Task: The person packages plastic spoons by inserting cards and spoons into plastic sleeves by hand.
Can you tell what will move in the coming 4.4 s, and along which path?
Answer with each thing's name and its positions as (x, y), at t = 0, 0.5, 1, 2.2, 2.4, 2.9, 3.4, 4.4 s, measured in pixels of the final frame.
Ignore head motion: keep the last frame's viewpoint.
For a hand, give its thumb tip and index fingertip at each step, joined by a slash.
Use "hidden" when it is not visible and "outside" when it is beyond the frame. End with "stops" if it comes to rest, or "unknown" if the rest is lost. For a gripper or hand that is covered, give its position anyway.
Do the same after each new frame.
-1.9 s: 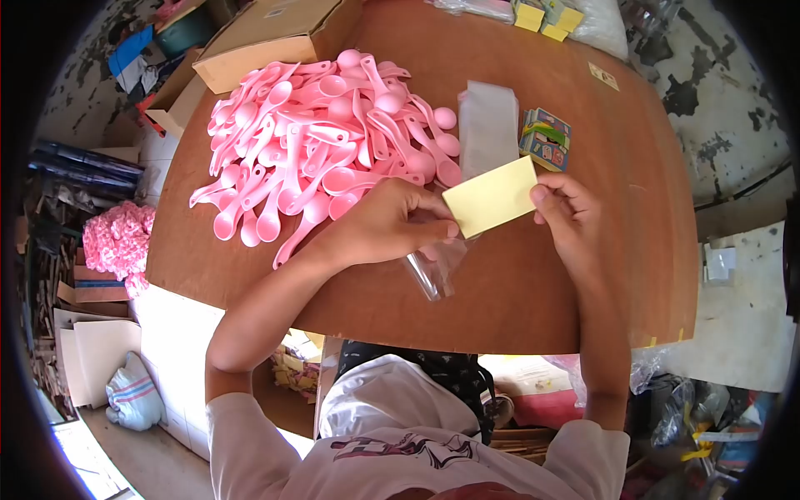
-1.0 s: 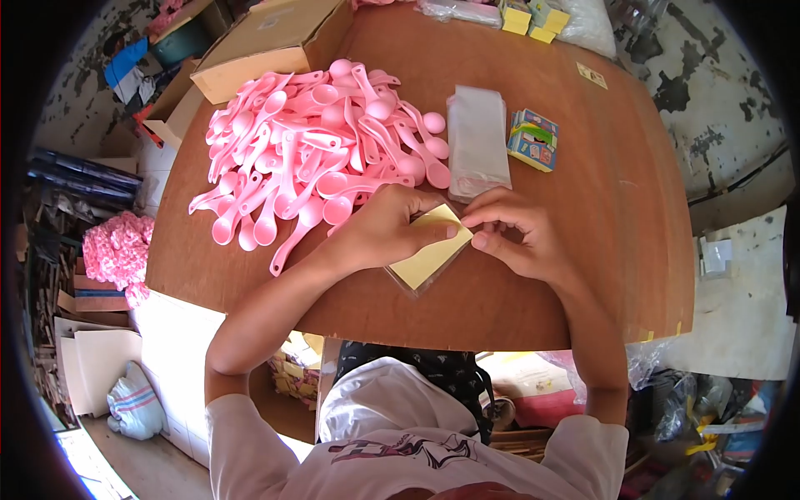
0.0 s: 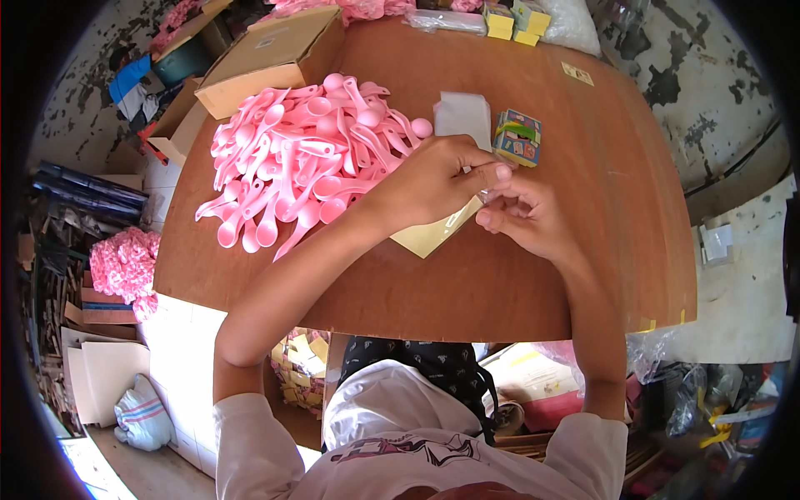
yellow-backed card: (436, 230) (425, 245) (408, 252) (390, 269) (395, 258) (398, 260) (399, 257) (406, 263)
clear plastic sleeve: (445, 224) (438, 237) (430, 238) (428, 235) (426, 225) (434, 228) (426, 230) (430, 236)
pink plastic spoon: (410, 132) (410, 132) (410, 132) (445, 109) (508, 118) (505, 166) (467, 193) (439, 229)
left hand: (506, 172)/(503, 174) (522, 187)/(527, 180) (449, 251)/(465, 208) (436, 263)/(454, 231) (436, 234)/(441, 205) (442, 243)/(450, 208) (444, 240)/(450, 202) (449, 241)/(453, 198)
right hand: (479, 213)/(477, 197) (474, 221)/(472, 213) (470, 240)/(460, 232) (425, 92)/(428, 68) (517, 92)/(530, 72) (530, 141)/(544, 125) (485, 168)/(502, 155) (479, 171)/(486, 147)

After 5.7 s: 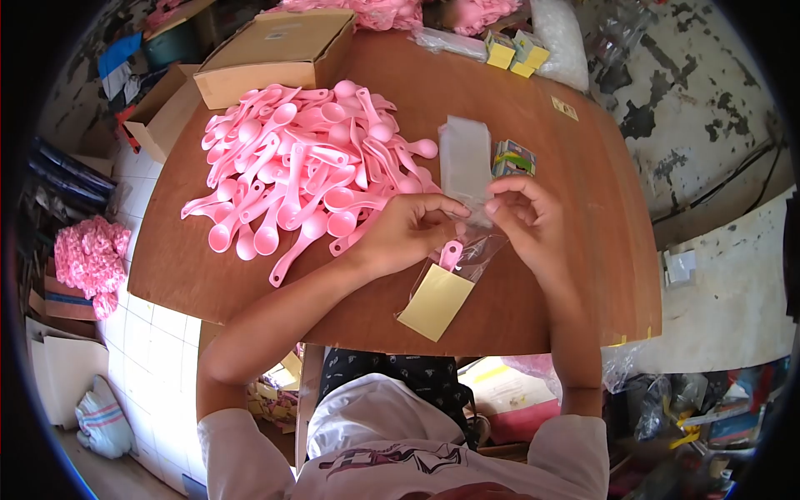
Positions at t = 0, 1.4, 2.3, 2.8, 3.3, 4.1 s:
yellow-backed card: (436, 302) (442, 295) (448, 272) (460, 269) stops
clear plastic sleeve: (454, 271) (461, 263) (458, 243) (463, 252) stops
pink plastic spoon: (446, 266) (449, 256) (447, 236) (456, 232) stops
left hand: (457, 228)/(467, 216) (457, 225)/(466, 197) (450, 200)/(455, 175) (452, 208)/(457, 201) (451, 213)/(457, 207) (435, 218)/(454, 211)
right hand: (488, 199)/(492, 186) (650, 190)/(640, 184) (483, 218)/(476, 213) (497, 218)/(490, 209) (499, 228)/(490, 225) (499, 232)/(489, 225)

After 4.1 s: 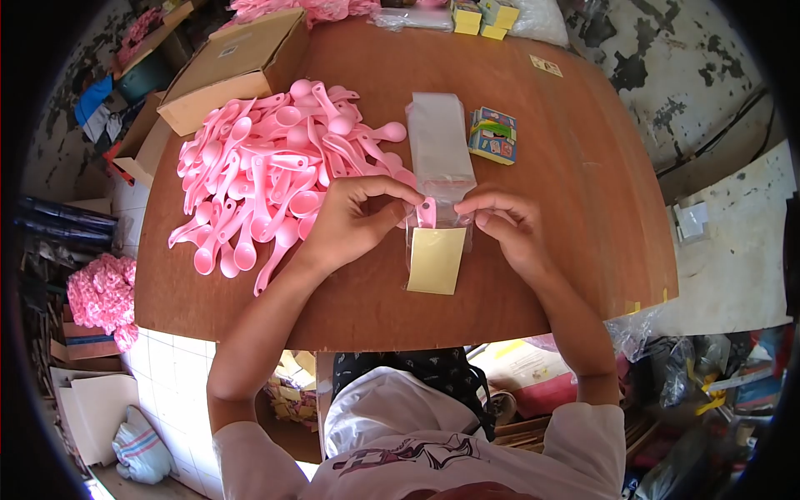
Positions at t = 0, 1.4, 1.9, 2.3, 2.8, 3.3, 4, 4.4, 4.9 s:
yellow-backed card: (435, 260) (436, 246) (436, 235) (436, 297) hidden hidden hidden hidden hidden
clear plastic sleeve: (438, 245) (438, 231) (437, 219) (447, 281) hidden hidden hidden hidden hidden
pink plastic spoon: (426, 222) (427, 206) (425, 192) (440, 266) hidden hidden hidden hidden hidden
clear plastic sleeve: hidden hidden hidden hidden hidden (441, 147) (441, 142) (459, 128) (436, 195)
left hand: (400, 207)/(419, 197) (415, 214)/(422, 185) (416, 210)/(419, 175) (414, 275)/(429, 250) (296, 382)/(296, 371) (363, 422)/(379, 394) (415, 190)/(441, 170) (425, 215)/(451, 181) (417, 200)/(427, 186)
right hand: (473, 212)/(460, 206) (464, 210)/(461, 186) (460, 211)/(456, 205) (472, 202)/(474, 182) (470, 196)/(468, 178) (445, 201)/(450, 169) (470, 196)/(462, 154) (479, 180)/(481, 137) (452, 203)/(448, 194)

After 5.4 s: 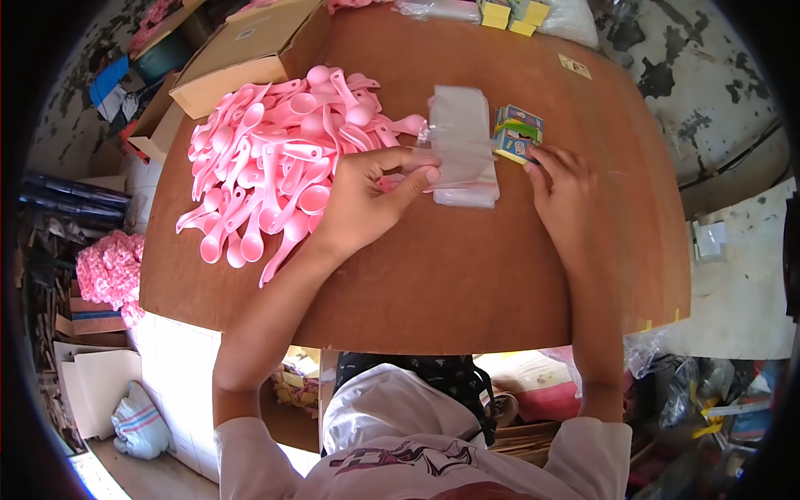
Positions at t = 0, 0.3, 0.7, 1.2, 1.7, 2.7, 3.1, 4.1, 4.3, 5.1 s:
yellow-backed card: hidden hidden hidden hidden hidden hidden hidden (461, 177) (451, 191) (419, 233)
clear plastic sleeve: (455, 162) (457, 177) (463, 186) (374, 99) (367, 102) (387, 117) (405, 137) (429, 210) (444, 212) (423, 234)
left hand: (430, 174)/(432, 165) (432, 182)/(434, 172) (435, 191)/(438, 183) (350, 110)/(363, 109) (341, 109)/(353, 110) (358, 123)/(367, 125) (385, 140)/(392, 141) (425, 193)/(429, 188) (430, 198)/(433, 194) (439, 203)/(444, 191)
right hand: (534, 163)/(537, 145) (499, 188)/(505, 160) (494, 185)/(491, 177) (549, 166)/(549, 152) (535, 161)/(532, 151) (510, 187)/(499, 156) (531, 163)/(532, 147) (509, 160)/(503, 153) (496, 173)/(496, 164) (459, 219)/(450, 205)

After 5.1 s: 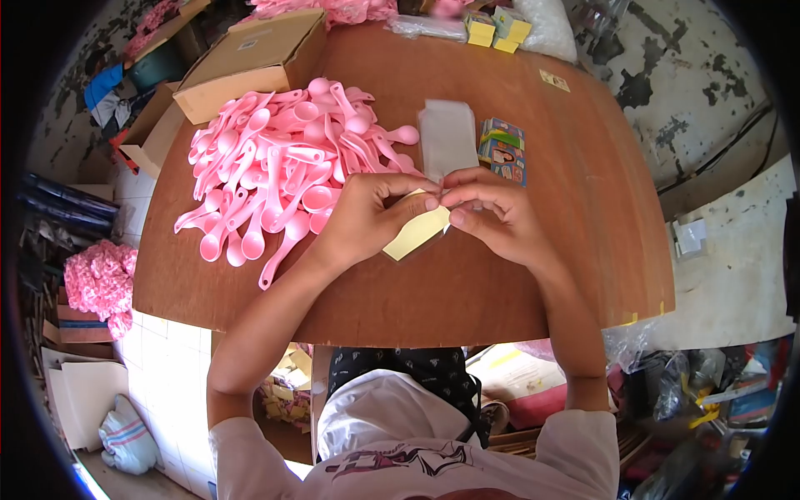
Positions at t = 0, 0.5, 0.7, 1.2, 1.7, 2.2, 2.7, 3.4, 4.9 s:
yellow-backed card: (416, 226) (449, 212) (437, 231) (419, 247) (417, 293) (413, 297) (410, 265) (413, 252) (432, 260)
clear plastic sleeve: (419, 229) (452, 215) (450, 225) (438, 231) (449, 269) (446, 271) (438, 236) (435, 230) (458, 220)
pink plastic spoon: (390, 152) (390, 152) (390, 152) (390, 152) (390, 152) (397, 162) (543, 119) (463, 180) (455, 234)
left hand: (434, 198)/(437, 189) (470, 184)/(471, 172) (483, 184)/(483, 176) (452, 228)/(453, 203) (448, 287)/(457, 274) (445, 295)/(460, 273) (443, 249)/(451, 219) (444, 235)/(447, 201) (428, 208)/(438, 172)
right hand: (452, 213)/(444, 200) (481, 198)/(469, 187) (475, 210)/(467, 199) (480, 208)/(469, 199) (436, 160)/(434, 139) (388, 147)/(389, 126) (561, 111)/(582, 96) (476, 166)/(500, 134) (493, 152)/(501, 106)

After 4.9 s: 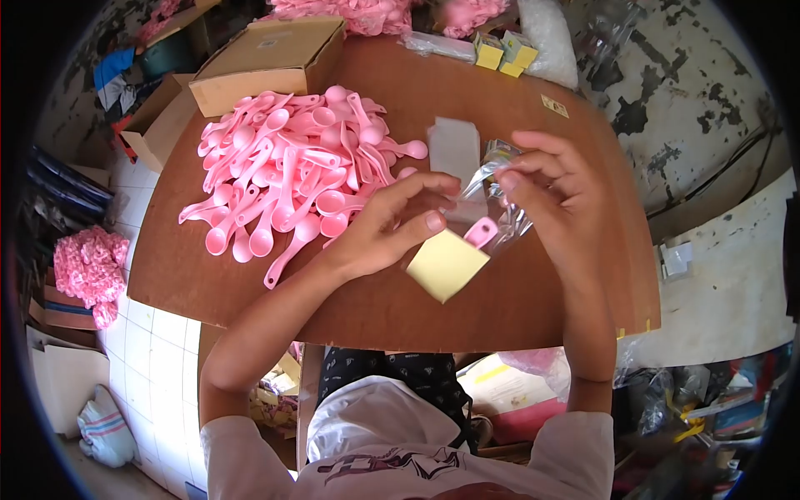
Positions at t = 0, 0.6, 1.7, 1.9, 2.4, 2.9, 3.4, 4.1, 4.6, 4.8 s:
yellow-backed card: (448, 265) (416, 299) (435, 275) (436, 268) (437, 258) (443, 257) (446, 262) (441, 257) (439, 264) (362, 413)
clear plastic sleeve: (474, 230) (432, 273) (455, 239) (454, 233) (449, 225) (448, 238) (451, 249) (445, 247) (445, 246) (369, 408)
pink plastic spoon: (474, 241) (442, 267) (455, 251) (453, 243) (451, 232) (459, 224) (462, 225) (457, 227) (458, 235) (374, 406)
left hand: (446, 218)/(454, 186) (443, 235)/(458, 211) (441, 212)/(449, 181) (443, 208)/(447, 174) (440, 199)/(441, 171) (435, 197)/(440, 192) (431, 202)/(445, 197) (423, 206)/(438, 206) (425, 256)/(432, 207) (342, 408)/(368, 384)
right hand: (508, 171)/(519, 132) (463, 209)/(470, 203) (651, 194)/(639, 189) (606, 190)/(603, 187) (474, 230)/(466, 210) (475, 210)/(469, 201) (486, 218)/(475, 215) (479, 231)/(473, 222) (492, 221)/(504, 184) (496, 194)/(492, 185)

